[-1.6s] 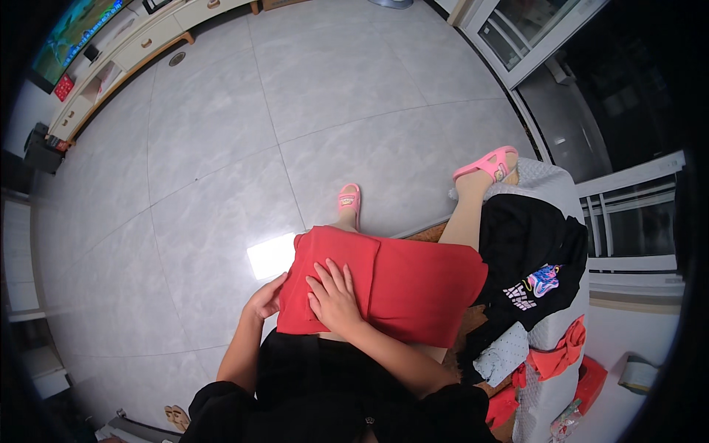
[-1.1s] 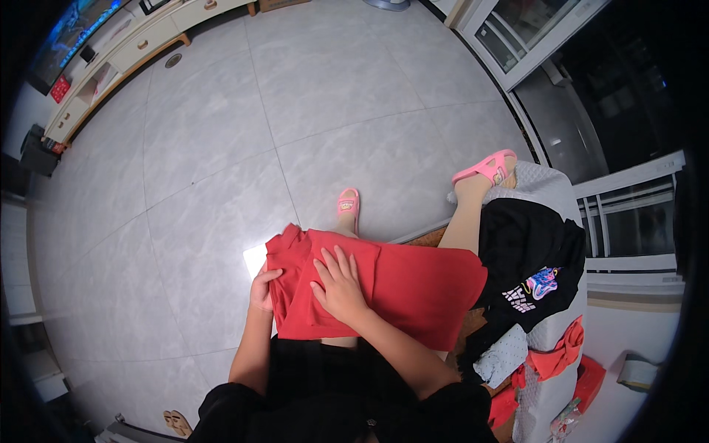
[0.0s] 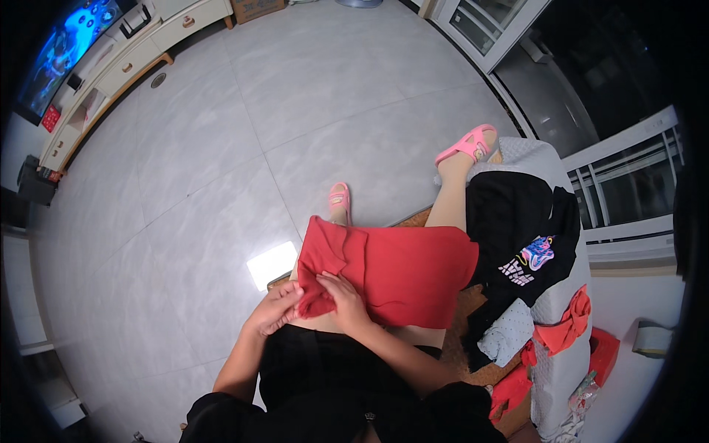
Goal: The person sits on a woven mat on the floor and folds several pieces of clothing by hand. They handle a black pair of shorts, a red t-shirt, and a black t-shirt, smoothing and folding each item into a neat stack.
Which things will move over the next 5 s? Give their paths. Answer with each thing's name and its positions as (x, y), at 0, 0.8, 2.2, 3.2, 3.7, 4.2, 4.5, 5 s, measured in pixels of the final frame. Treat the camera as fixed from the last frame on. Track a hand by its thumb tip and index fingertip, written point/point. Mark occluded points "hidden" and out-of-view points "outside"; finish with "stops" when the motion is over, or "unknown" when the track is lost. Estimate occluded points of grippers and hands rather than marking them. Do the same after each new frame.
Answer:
red panda-print t-shirt: (385, 274) (554, 202) (388, 284) (394, 285) (393, 284) (393, 275) (387, 283) (386, 300)
left hand: (301, 288)/(306, 283) (565, 122)/(556, 96) (333, 297)/(330, 295) (349, 292)/(350, 282) (340, 305)/(364, 309) (348, 281)/(355, 274) (340, 298)/(353, 274) (340, 316)/(344, 280)
right hand: (321, 302)/(321, 280) (643, 177)/(623, 152) (423, 324)/(418, 323) (439, 290)/(439, 283) (427, 310)/(420, 294) (430, 306)/(427, 296) (428, 303)/(423, 299) (426, 309)/(427, 303)

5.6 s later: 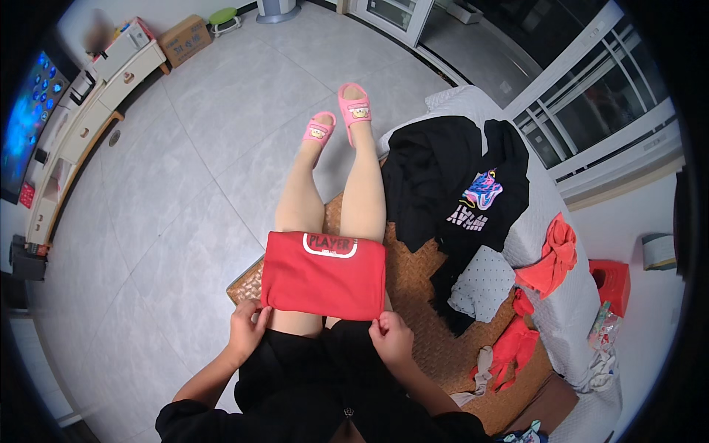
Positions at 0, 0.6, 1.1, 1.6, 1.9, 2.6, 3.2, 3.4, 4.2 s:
red panda-print t-shirt: (325, 276) (327, 277) (358, 269) (432, 330) (482, 306) (485, 285) (494, 282) stops
black tiger-print t-shirt: (482, 195) (482, 195) (482, 195) (482, 195) (482, 195) (482, 195) (482, 195) (485, 193) (285, 103)
plain black shorts: (425, 175) (425, 175) (425, 175) (425, 175) (425, 175) (425, 175) (425, 175) (425, 175) (439, 170)
left hand: (268, 308)/(262, 307) (281, 252)/(274, 251) (289, 276)/(274, 258) (408, 306)/(418, 284) (510, 283)/(517, 271) (458, 290)/(445, 282) (487, 200)/(493, 171) (501, 186)/(503, 173) unknown
right hand: (373, 321)/(382, 318) (377, 271)/(391, 252) (409, 293)/(421, 282) (440, 362)/(450, 344) (452, 351)/(456, 333) (481, 311)/(477, 308) (463, 291)/(475, 280) (463, 292)/(475, 280) (477, 257)/(465, 238)

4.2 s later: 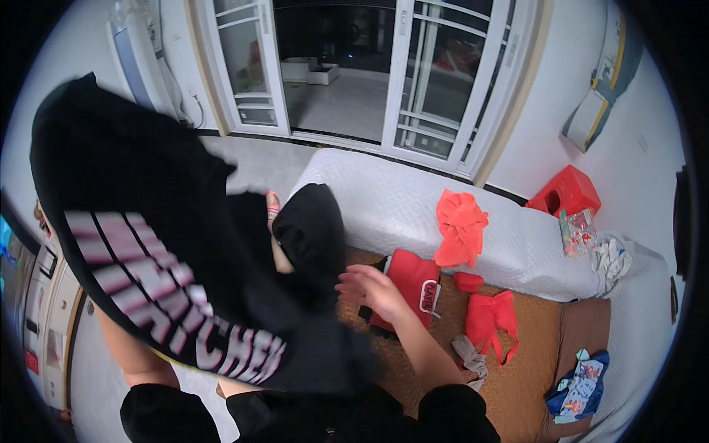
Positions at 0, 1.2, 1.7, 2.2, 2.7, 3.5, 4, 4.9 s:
black tiger-print t-shirt: (177, 244) (185, 317) (143, 247) (163, 190) (173, 151) (192, 202) (187, 261) (183, 255)
plain black shorts: (308, 233) (340, 291) (348, 302) (361, 318) (331, 290) stops
left hand: (41, 209)/(47, 190) (128, 272)/(133, 257) (109, 225)/(115, 213) (146, 176)/(153, 170) (158, 136)/(168, 129) (130, 180)/(132, 178) (159, 259)/(163, 246) (150, 231)/(145, 232)
right hand: (357, 276)/(349, 268) (392, 264)/(384, 247) (346, 323)/(359, 300) (371, 333)/(379, 320) (280, 251)/(284, 251) (217, 184)/(209, 181) (187, 228)/(181, 234) (203, 256)/(197, 251)

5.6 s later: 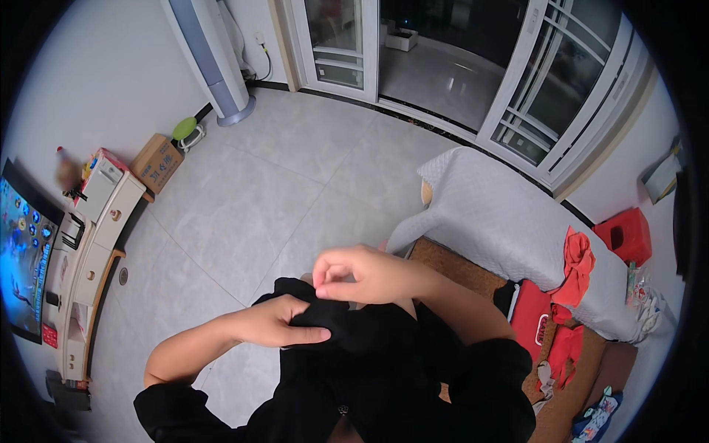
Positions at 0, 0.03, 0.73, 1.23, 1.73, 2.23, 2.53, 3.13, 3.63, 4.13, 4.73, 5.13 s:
black tiger-print t-shirt: (338, 324) (338, 324) (299, 296) (304, 303) (295, 306) (298, 308) (301, 248) (249, 289) (293, 222) (289, 239) (296, 285) (283, 242)
left hand: (325, 333)/(319, 337) (326, 331)/(320, 337) (304, 273)/(305, 294) (309, 289)/(316, 289) (303, 282)/(310, 281) (303, 288)/(302, 286) (197, 237)/(189, 208) (107, 199)/(126, 199) (202, 138)/(202, 145) (232, 161)/(260, 170) (260, 243)/(253, 188) (286, 164)/(275, 180)
right hand: (326, 292)/(332, 288) (326, 282)/(332, 278) (324, 286)/(336, 283) (332, 303)/(338, 289) (317, 296)/(325, 281) (314, 292)/(322, 290) (412, 130)/(415, 135) (550, 143)/(533, 127) (337, 71)/(350, 88) (266, 159)/(283, 156) (267, 227)/(267, 206) (309, 240)/(331, 217)

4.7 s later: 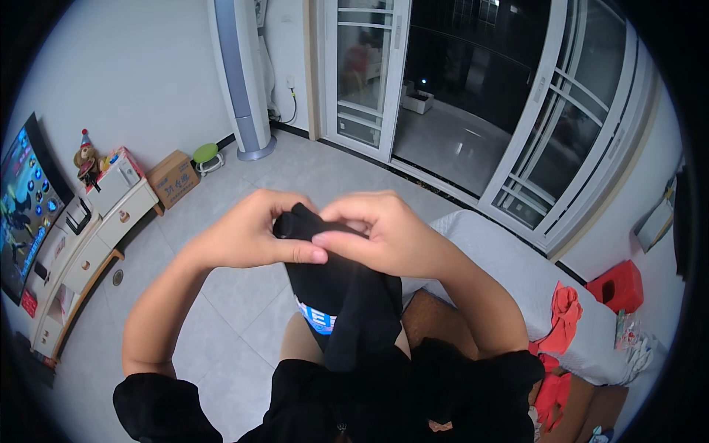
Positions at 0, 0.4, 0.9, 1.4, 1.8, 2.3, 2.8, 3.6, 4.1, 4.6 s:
black tiger-print t-shirt: (343, 288) (328, 260) (339, 236) (348, 254) (357, 284) (341, 288) (332, 302) (330, 311) (352, 303) (327, 309)
left hand: (325, 252)/(320, 213) (347, 200)/(333, 211) (288, 161)/(288, 165) (337, 195)/(320, 203) (303, 226)/(289, 223) (300, 250)/(297, 245) (287, 269)/(288, 261) (268, 286)/(280, 274) (285, 291)/(293, 280) (289, 286)/(291, 276)
right hand: (330, 242)/(329, 228) (342, 266)/(364, 249) (401, 279)/(409, 264) (375, 280)/(390, 260) (383, 354)/(381, 343) (375, 359)/(372, 352) (373, 339)/(367, 339) (372, 343)/(370, 327) (364, 350)/(368, 329) (364, 346)/(372, 338)

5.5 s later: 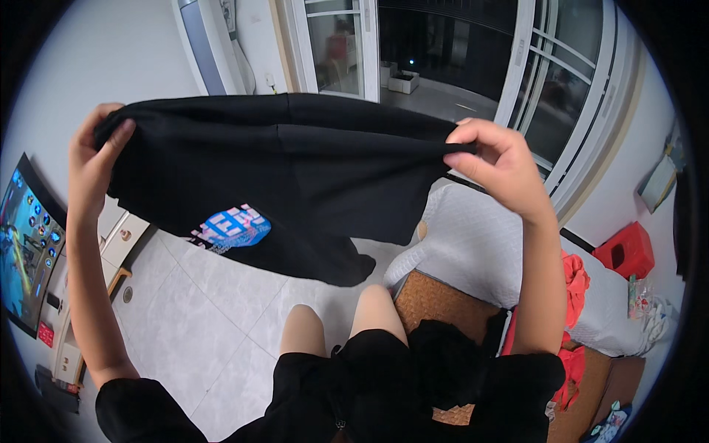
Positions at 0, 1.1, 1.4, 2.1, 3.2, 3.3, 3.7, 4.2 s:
black tiger-print t-shirt: (282, 183) (329, 258) (332, 350) (344, 333) (345, 325) stops
left hand: (129, 124)/(129, 121) (218, 318)/(226, 311) (247, 412)/(253, 412) (374, 294)/(367, 290) (359, 318)/(355, 316) (359, 316)/(354, 317) (346, 311)/(338, 312) (333, 303)/(329, 305)
right hand: (450, 163)/(449, 152) (421, 319)/(412, 312) (387, 401)/(382, 404) (383, 298)/(382, 296) (377, 318)/(372, 310) (381, 313)/(374, 310) (389, 317)/(388, 314) (378, 321)/(374, 324)

